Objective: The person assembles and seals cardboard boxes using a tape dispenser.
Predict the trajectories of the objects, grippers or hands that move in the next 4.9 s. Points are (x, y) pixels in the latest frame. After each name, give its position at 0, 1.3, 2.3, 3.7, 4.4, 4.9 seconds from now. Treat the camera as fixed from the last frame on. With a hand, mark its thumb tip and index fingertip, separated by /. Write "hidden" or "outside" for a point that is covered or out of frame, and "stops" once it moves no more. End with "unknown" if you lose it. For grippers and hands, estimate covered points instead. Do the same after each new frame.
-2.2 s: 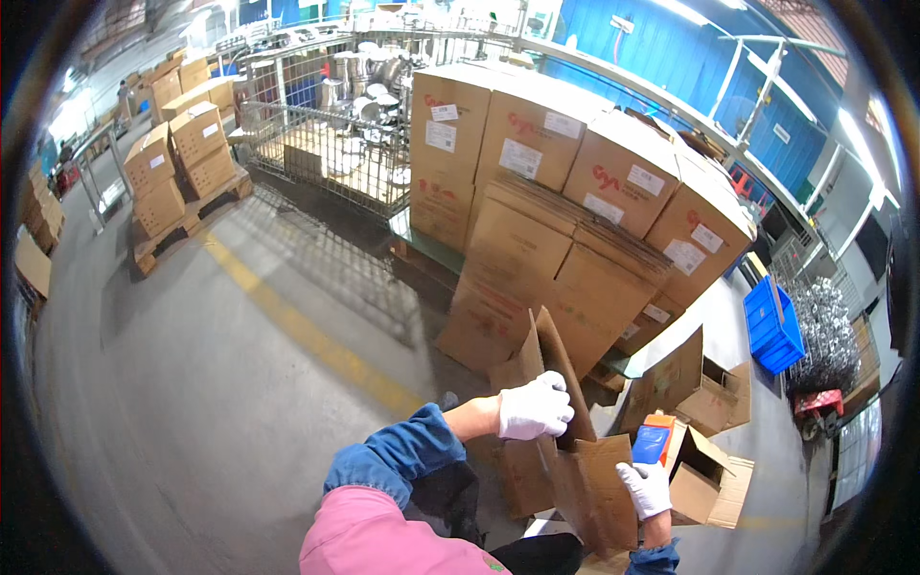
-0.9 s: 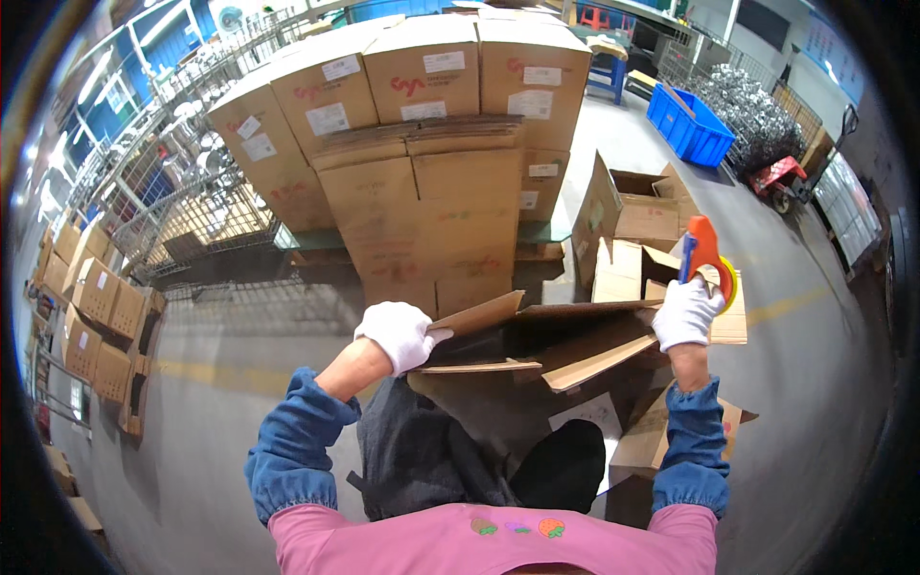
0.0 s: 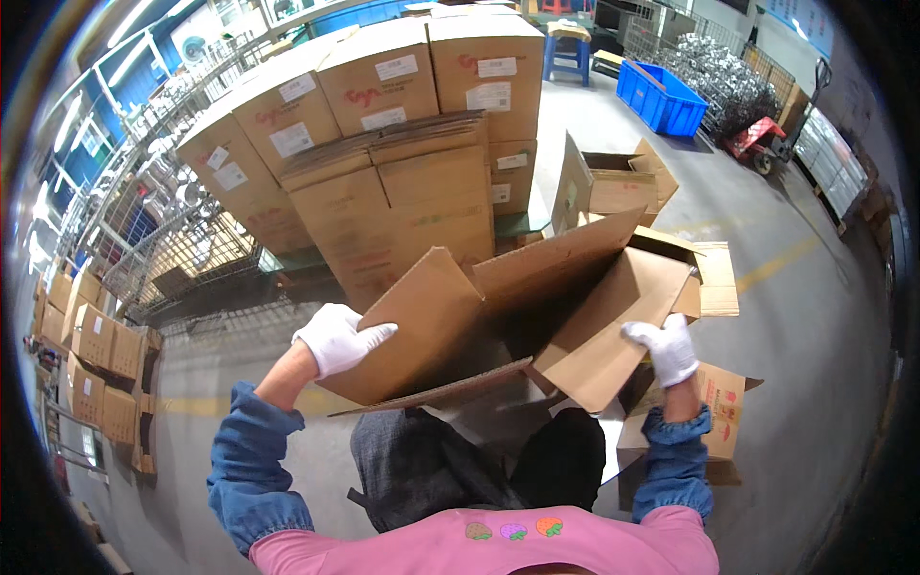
blue and orange tape dispenser: hidden (566, 280) (614, 258) hidden (601, 274) (616, 260)
brown cardboard box: (510, 323) (467, 342) (485, 309) (524, 270) (510, 305) (516, 309)
left hand: (392, 329)/(372, 341) (409, 294)/(398, 283) (386, 303)/(382, 271) (361, 288)/(381, 278) (421, 254)/(376, 247) (441, 297)/(393, 253)
right hand: (626, 340)/(632, 326) (530, 357)/(548, 328) (598, 300)/(604, 302) (708, 260)/(695, 259) (585, 323)/(601, 311) (592, 302)/(614, 298)

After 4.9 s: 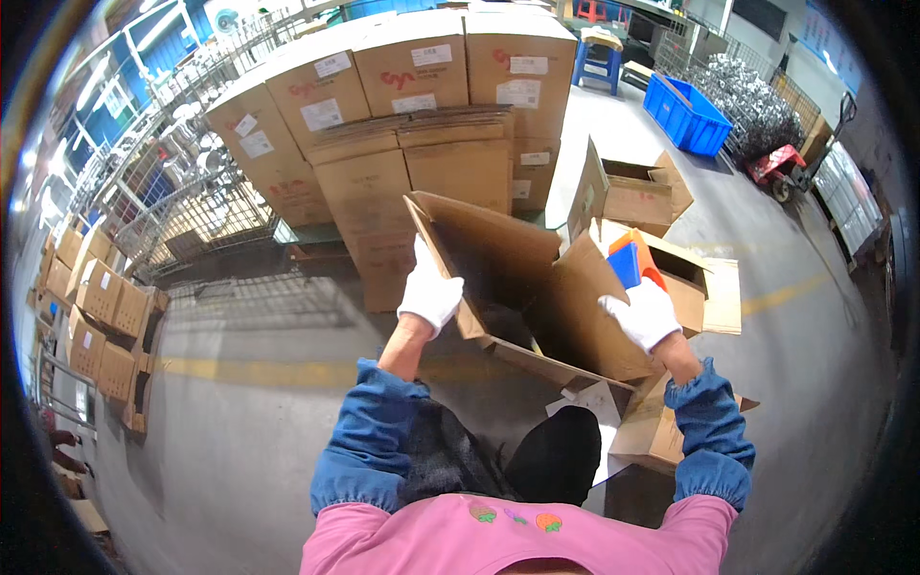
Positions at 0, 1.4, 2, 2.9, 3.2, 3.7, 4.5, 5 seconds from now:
blue and orange tape dispenser: (631, 263) (631, 284) (631, 279) (608, 304) (605, 296) (616, 269) (632, 302) (603, 353)
brown cardboard box: (529, 299) (543, 343) (560, 350) (558, 332) (546, 330) (547, 330) (542, 339) (523, 346)
left hand: (457, 279)/(415, 231) (554, 350)/(537, 347) (559, 334)/(562, 316) (535, 306)/(536, 292) (524, 282)/(508, 264) (573, 332)/(570, 311) (507, 299)/(494, 294) (495, 311)/(474, 281)
right hand: (604, 301)/(625, 301) (600, 295)/(619, 298) (601, 291)/(619, 302) (575, 333)/(586, 329) (578, 325)/(585, 328) (600, 296)/(595, 292) (600, 314)/(603, 315) (561, 366)/(573, 377)

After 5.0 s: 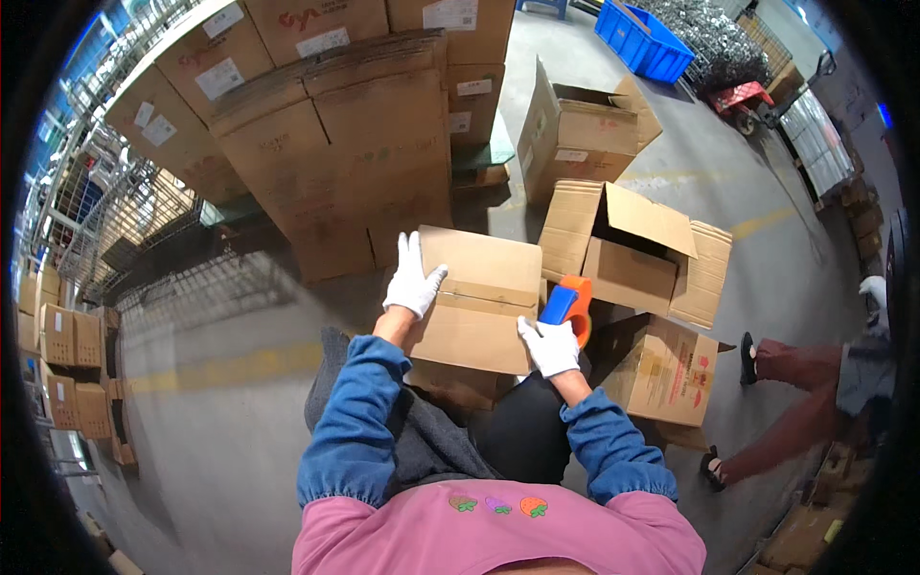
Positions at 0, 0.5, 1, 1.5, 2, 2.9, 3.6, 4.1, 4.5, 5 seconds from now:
blue and orange tape dispenser: (568, 305) (517, 265) (504, 292) (507, 293) (506, 294) (503, 293) (510, 293) (511, 294) (502, 294) (529, 305)
brown cardboard box: (477, 305) (465, 320) (463, 324) (450, 332) stops
left hand: (441, 269)/(413, 236) (463, 272)/(439, 243) (426, 245)/(447, 258) (444, 245)/(465, 263) (476, 265)/(487, 283) (479, 275)/(485, 283) (478, 273)/(484, 285) (478, 303)/(478, 300) (480, 293)/(477, 300) (432, 252)/(448, 269)
right hand: (522, 323)/(536, 331) (518, 301)/(531, 249) (511, 310)/(512, 287) (514, 312)/(515, 287) (514, 313)/(514, 287) (510, 313)/(512, 287) (518, 311)/(518, 285) (518, 311)/(517, 286) (514, 311)/(514, 298) (540, 320)/(543, 312)

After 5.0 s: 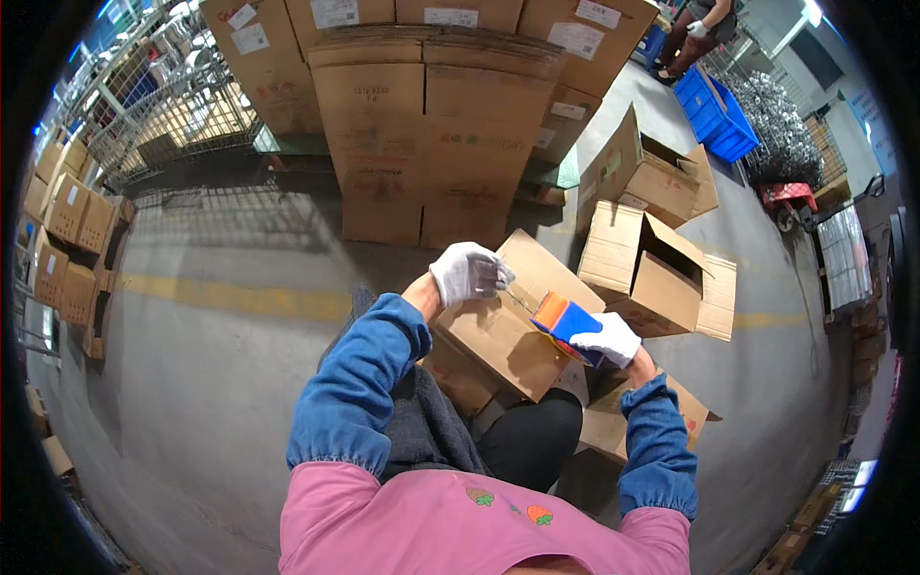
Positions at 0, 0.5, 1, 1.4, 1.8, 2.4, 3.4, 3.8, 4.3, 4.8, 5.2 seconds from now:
blue and orange tape dispenser: (566, 325) (562, 323) (560, 321) (558, 320) (551, 317) (555, 319) (535, 307) (539, 305) (539, 308) (591, 355) (592, 373)
brown cardboard box: (510, 323) (510, 323) (510, 323) (510, 323) (510, 323) (510, 323) (510, 323) (514, 316) (522, 318) (551, 316) (563, 316)
left hand: (495, 248)/(504, 269) (520, 282)/(497, 284) (491, 259)/(492, 263) (486, 253)/(478, 262) (509, 243)/(488, 265) (481, 264)/(498, 253) (459, 232)/(450, 235) (472, 261)/(460, 257) (498, 245)/(481, 269) (503, 251)/(475, 268) (498, 251)/(470, 267)
right hand: (573, 341)/(576, 336) (568, 340)/(571, 333) (566, 335)/(569, 329) (564, 334)/(565, 326) (561, 333)/(565, 325) (561, 331)/(565, 326) (537, 317)/(549, 317) (535, 316)/(547, 315) (535, 319)/(548, 317) (595, 369)/(605, 367) (595, 388)/(604, 384)

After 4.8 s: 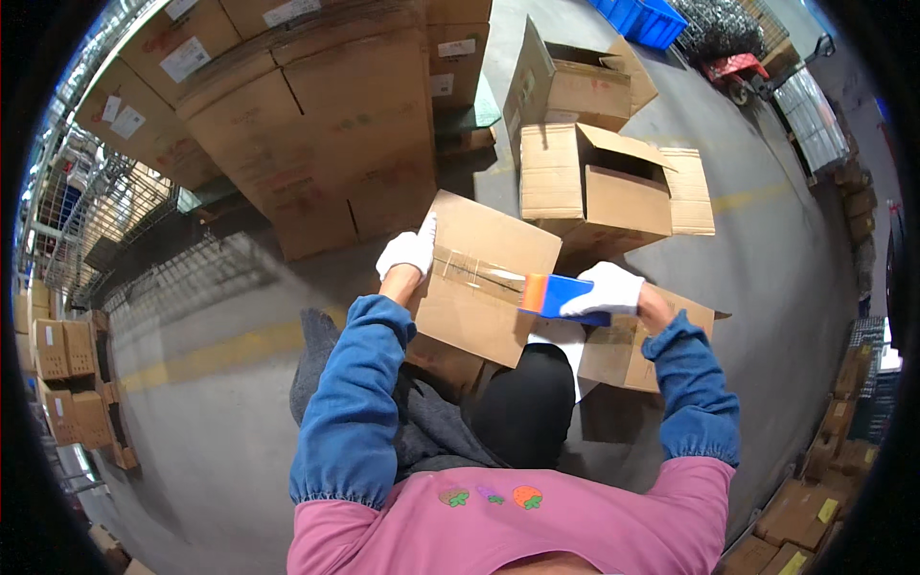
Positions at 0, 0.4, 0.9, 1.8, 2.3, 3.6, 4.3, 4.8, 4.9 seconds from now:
blue and orange tape dispenser: (558, 298) (570, 313) (552, 316) (553, 321) (514, 334) (547, 177) (702, 418) (727, 381) (718, 380)
brown cardboard box: (477, 285) (482, 283) (489, 282) (531, 276) (498, 279) (437, 210) (457, 255) (441, 258) (447, 256)
left hand: (431, 219)/(414, 244) (426, 220)/(409, 245) (422, 221)/(403, 247) (556, 322)/(555, 306) (528, 320)/(514, 301) (254, 279)/(258, 252) (308, 244)/(327, 239) (369, 294)/(352, 279) (379, 295)/(361, 277)
right hand: (564, 313)/(579, 305) (576, 329)/(587, 320) (555, 328)/(556, 324) (537, 308)/(545, 303) (526, 340)/(534, 338) (510, 222)/(552, 201) (683, 406)/(689, 422) (711, 368)/(719, 367) (706, 371)/(711, 369)

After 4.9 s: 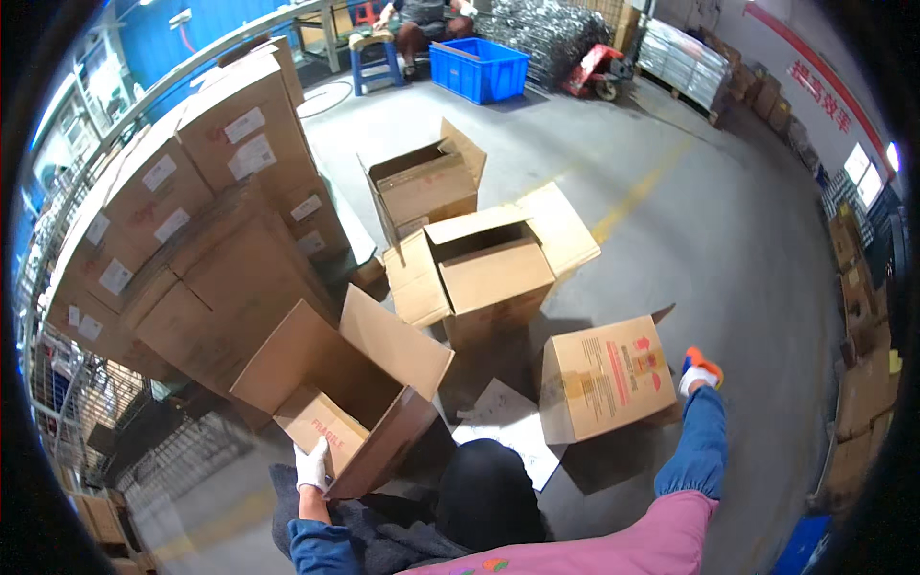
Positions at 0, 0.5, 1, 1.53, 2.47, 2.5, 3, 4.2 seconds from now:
blue and orange tape dispenser: (700, 365) (683, 326) (653, 270) (590, 266) (531, 278) (524, 259) (307, 299) (459, 266)
brown cardboard box: (345, 395) (406, 367) (402, 269) (367, 303) stops
cardboard box with red print: (607, 379) (560, 375) (586, 320) (512, 402) stops
brown cardboard box: (230, 302) (230, 302) (230, 302) (230, 302) (233, 363) (230, 362) (277, 412) (334, 388)
left hand: (323, 439)/(308, 428) (375, 419)/(358, 405) (468, 304)/(450, 297) (233, 312)/(204, 292) (213, 347)/(208, 339) (212, 350)/(207, 342) (250, 367)/(249, 359) (258, 475)/(267, 474)
right hand: (682, 366)/(688, 360) (595, 412)/(599, 409) (632, 302)/(647, 309) (577, 301)/(590, 306) (529, 314)/(528, 311) (518, 301)/(518, 297) (321, 352)/(328, 342) (444, 305)/(476, 294)

